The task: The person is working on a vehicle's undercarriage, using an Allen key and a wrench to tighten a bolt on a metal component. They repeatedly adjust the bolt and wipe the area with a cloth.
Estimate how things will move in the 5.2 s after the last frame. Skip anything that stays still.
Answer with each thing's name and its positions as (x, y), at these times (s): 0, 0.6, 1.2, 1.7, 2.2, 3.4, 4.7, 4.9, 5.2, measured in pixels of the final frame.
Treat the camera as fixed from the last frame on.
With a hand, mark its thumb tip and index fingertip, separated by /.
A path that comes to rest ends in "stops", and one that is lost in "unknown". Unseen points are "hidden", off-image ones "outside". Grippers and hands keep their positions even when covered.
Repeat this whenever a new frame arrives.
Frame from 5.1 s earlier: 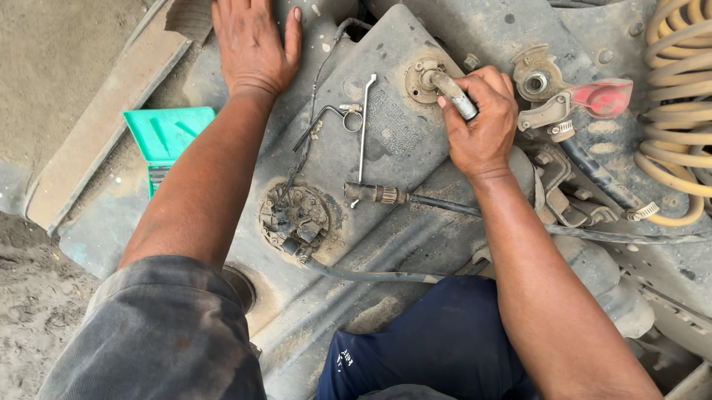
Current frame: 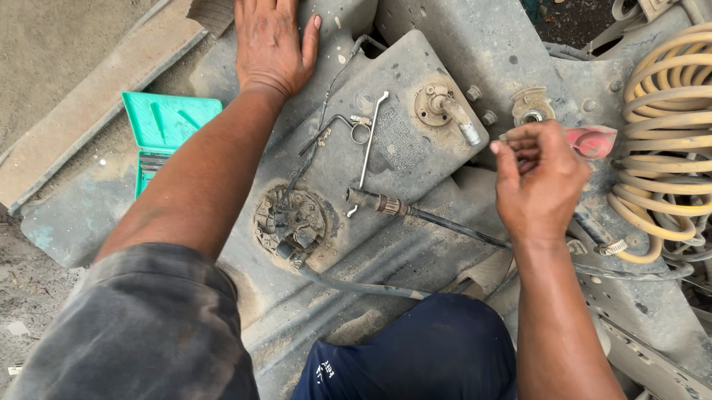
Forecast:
long silver ring wrench: hidden hidden hidden hidden hidden outside (581, 150) (581, 147) (557, 123)
right hand: (485, 140)/(499, 136) (358, 121)/(362, 107) outside outside outside outside (579, 146)/(536, 139) (574, 144)/(539, 137) (545, 130)/(529, 123)

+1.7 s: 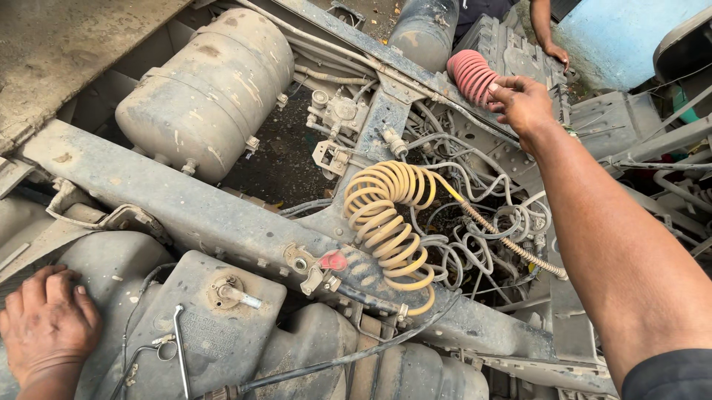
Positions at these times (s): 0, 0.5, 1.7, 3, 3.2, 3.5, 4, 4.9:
long silver ring wrench: hidden hidden (387, 200) (315, 279) (315, 277) (302, 264) (300, 269) (231, 213)
left hand: (77, 297)/(72, 297) (55, 297)/(50, 295) (62, 272)/(56, 262) (69, 264)/(56, 245) (68, 262)/(56, 244) stops
right hand: (494, 88)/(494, 85) (500, 99)/(503, 96) (425, 189)/(413, 200) (311, 278)/(288, 282) (309, 278)/(292, 279) (295, 272)/(288, 269) (287, 269)/(274, 266) (219, 216)/(234, 231)

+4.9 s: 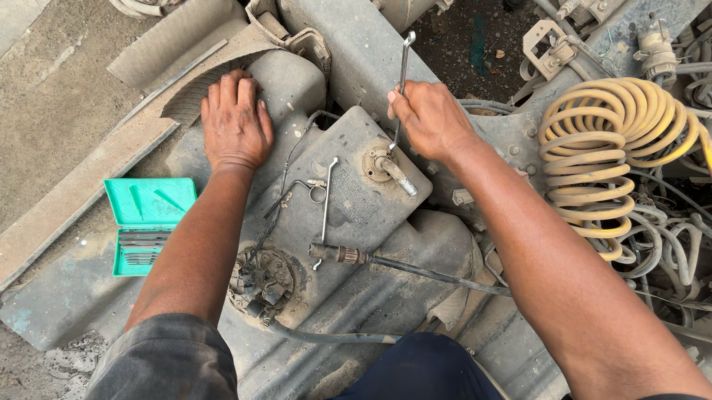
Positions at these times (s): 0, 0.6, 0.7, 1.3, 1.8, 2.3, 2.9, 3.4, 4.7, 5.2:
long silver ring wrench: (402, 92) (396, 86) (393, 88) (393, 91) (399, 93) (392, 86) (447, 245) (402, 304) (390, 297) (385, 299)
left hand: (261, 106)/(253, 83) (259, 104)/(252, 84) (260, 106)/(253, 84) (260, 105)/(253, 83) (260, 104)/(254, 83) (258, 100)/(251, 78) (249, 85)/(245, 69) (371, 158)/(359, 87) (390, 123)/(375, 114) (380, 120)/(367, 113)
right hand: (390, 93)/(397, 114) (386, 85)/(396, 110) (384, 85)/(394, 111) (383, 92)/(394, 110) (385, 111)/(389, 121) (385, 100)/(387, 117) (477, 252)/(466, 264) (447, 303)/(441, 309) (444, 295)/(437, 304) (441, 302)/(437, 309)

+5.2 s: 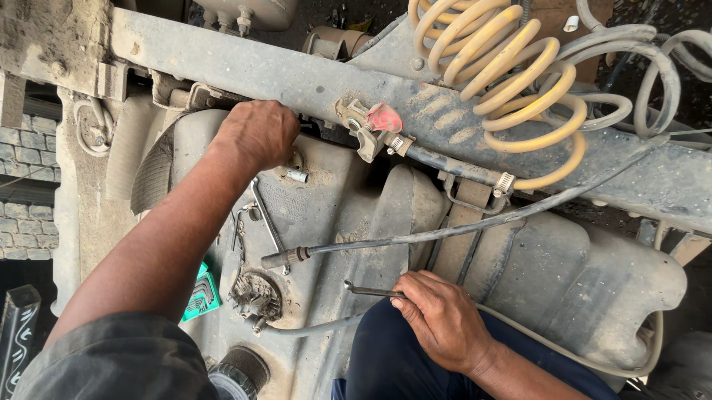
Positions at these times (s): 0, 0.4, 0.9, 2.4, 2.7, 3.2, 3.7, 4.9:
long silver ring wrench: (397, 294) (481, 295) outside (296, 288) stops
left hand: (290, 145)/(276, 146) (287, 137)/(281, 138) outside (244, 220)/(242, 212) outside outside outside outside
right hand: (395, 297)/(404, 302) (483, 329)/(482, 330) outside outside outside outside outside unknown

